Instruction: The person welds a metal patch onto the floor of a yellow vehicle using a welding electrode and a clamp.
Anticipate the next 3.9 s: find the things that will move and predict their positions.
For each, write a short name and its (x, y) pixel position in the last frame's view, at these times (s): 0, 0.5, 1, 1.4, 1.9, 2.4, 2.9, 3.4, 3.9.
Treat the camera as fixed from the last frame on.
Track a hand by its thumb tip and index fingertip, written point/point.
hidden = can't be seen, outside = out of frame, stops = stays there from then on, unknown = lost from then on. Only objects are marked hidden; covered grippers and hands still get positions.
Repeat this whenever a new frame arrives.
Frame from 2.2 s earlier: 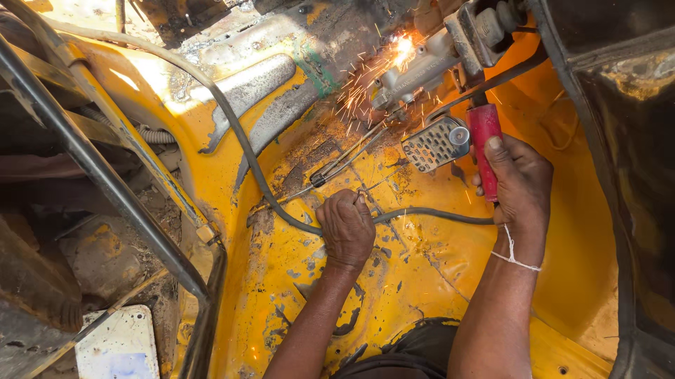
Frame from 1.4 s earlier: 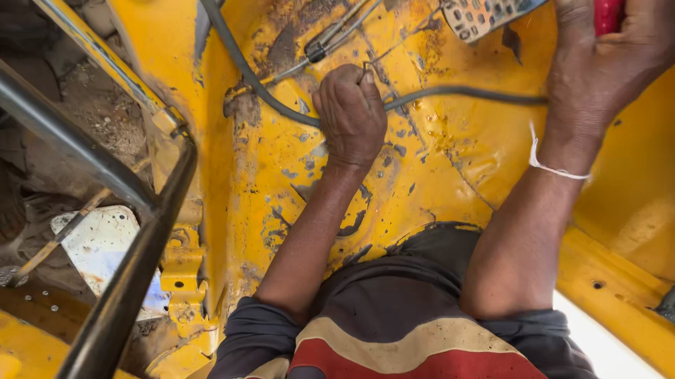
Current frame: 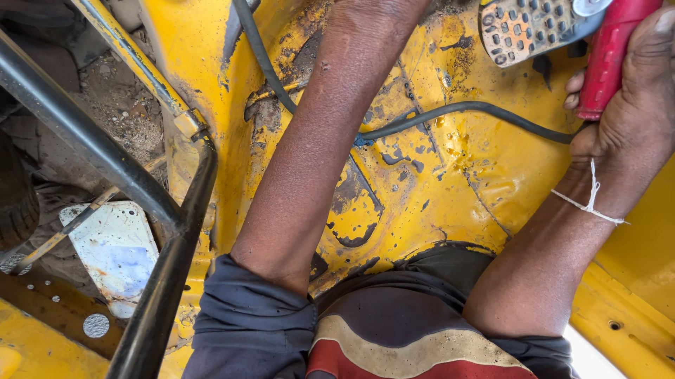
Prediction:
red welding electrode holder: (614, 53) (614, 46) (614, 17) (618, 4) outside outside outside outside (625, 14)
right hand: (644, 49)/(611, 45) (639, 40)/(608, 42) (651, 14)/(617, 27) (650, 7)/(626, 5) (649, 6)/outside (659, 9)/(628, 8) (666, 1)/(639, 3) (648, 1)/(625, 2) (649, 23)/(620, 25)

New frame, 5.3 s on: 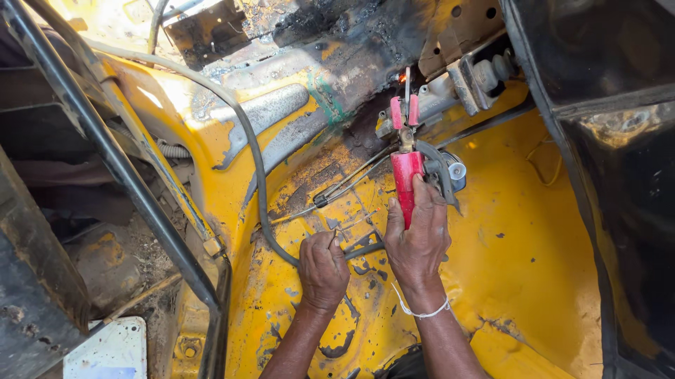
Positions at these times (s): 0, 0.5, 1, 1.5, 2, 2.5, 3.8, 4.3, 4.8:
red welding electrode holder: (407, 166) (403, 152) (407, 153) (411, 154) (408, 155) (411, 151) (416, 169) (442, 181) (435, 161)
thin metal filler rod: (350, 225) (353, 225) (361, 221) (348, 226) (326, 217) (327, 219) (333, 221) (331, 228) (334, 228)
left hand: (334, 240)/(328, 233) (337, 243)/(332, 234) (338, 243)/(333, 231) (333, 244)/(328, 234) (323, 242)/(317, 232) (324, 243)/(316, 234) (326, 246)/(319, 236) stops
right hand: (394, 202)/(418, 175) (393, 192)/(417, 162) (396, 192)/(420, 161) (400, 194)/(424, 165) (400, 197)/(421, 168) (404, 193)/(425, 163) (406, 208)/(432, 183) (421, 218)/(458, 193) (421, 160)/(433, 148)

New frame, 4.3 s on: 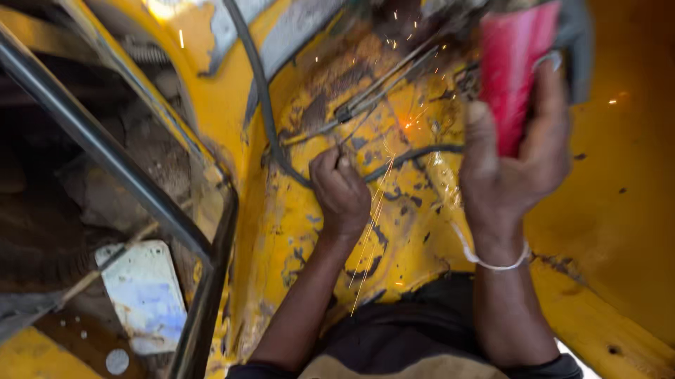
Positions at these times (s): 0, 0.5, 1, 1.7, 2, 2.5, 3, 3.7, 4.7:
red welding electrode holder: (515, 58) (512, 21) outside outside outside outside outside outside outside
thin metal filler rod: (352, 133) (355, 131) (353, 131) (363, 120) (367, 114) (364, 117) (364, 118) (354, 126) (365, 120)
left hand: (346, 160)/(337, 147) (347, 157)/(339, 143) (347, 150)/(339, 137) (350, 147)/(339, 135) (356, 142)/(345, 128) (357, 141)/(345, 129) (349, 145)/(339, 135) (342, 152)/(331, 141) (352, 149)/(341, 135)
right hand: (474, 115)/(537, 76) (489, 19)/outside outside outside outside outside outside outside outside

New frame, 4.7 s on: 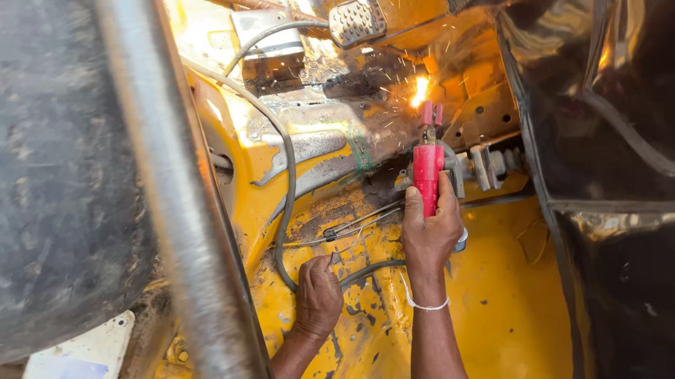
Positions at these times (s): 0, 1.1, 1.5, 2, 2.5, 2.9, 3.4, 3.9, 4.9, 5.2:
red welding electrode holder: (427, 163) (411, 167) (413, 164) (415, 165) (411, 164) (411, 168) (414, 169) stops
right hand: (410, 190)/(442, 172) (398, 204)/(426, 181) (399, 199)/(429, 178) (400, 200)/(430, 179) (398, 199)/(425, 177) (397, 202)/(426, 181) (399, 204)/(429, 183) stops

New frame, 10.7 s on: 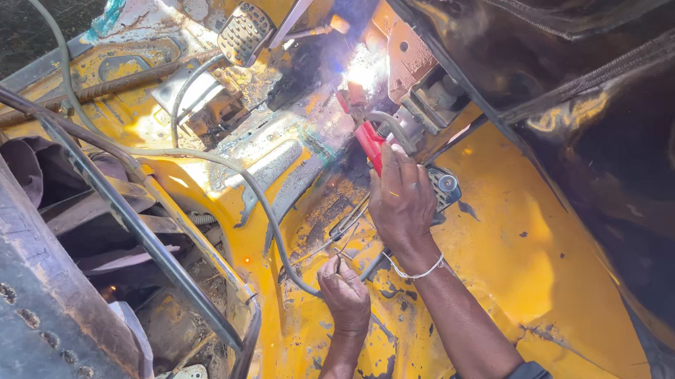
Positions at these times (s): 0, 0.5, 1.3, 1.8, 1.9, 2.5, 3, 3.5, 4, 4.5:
red welding electrode holder: (368, 137) (368, 140) (366, 141) (370, 141) (370, 141) (394, 201) (384, 211) (377, 192) (370, 144) (370, 152)
thin metal filler rod: (347, 242) (348, 241) (348, 244) (346, 244) (346, 244) (335, 255) (345, 252) (348, 255) (344, 255) (348, 248)
right hand: (374, 177)/(387, 145) (374, 177)/(386, 145) (374, 180)/(384, 147) (376, 178)/(387, 146) (376, 177)/(387, 145) (383, 217)/(404, 195) (373, 222)/(387, 196) (363, 188)/(381, 179) (367, 181)/(394, 145) (367, 189)/(395, 153)

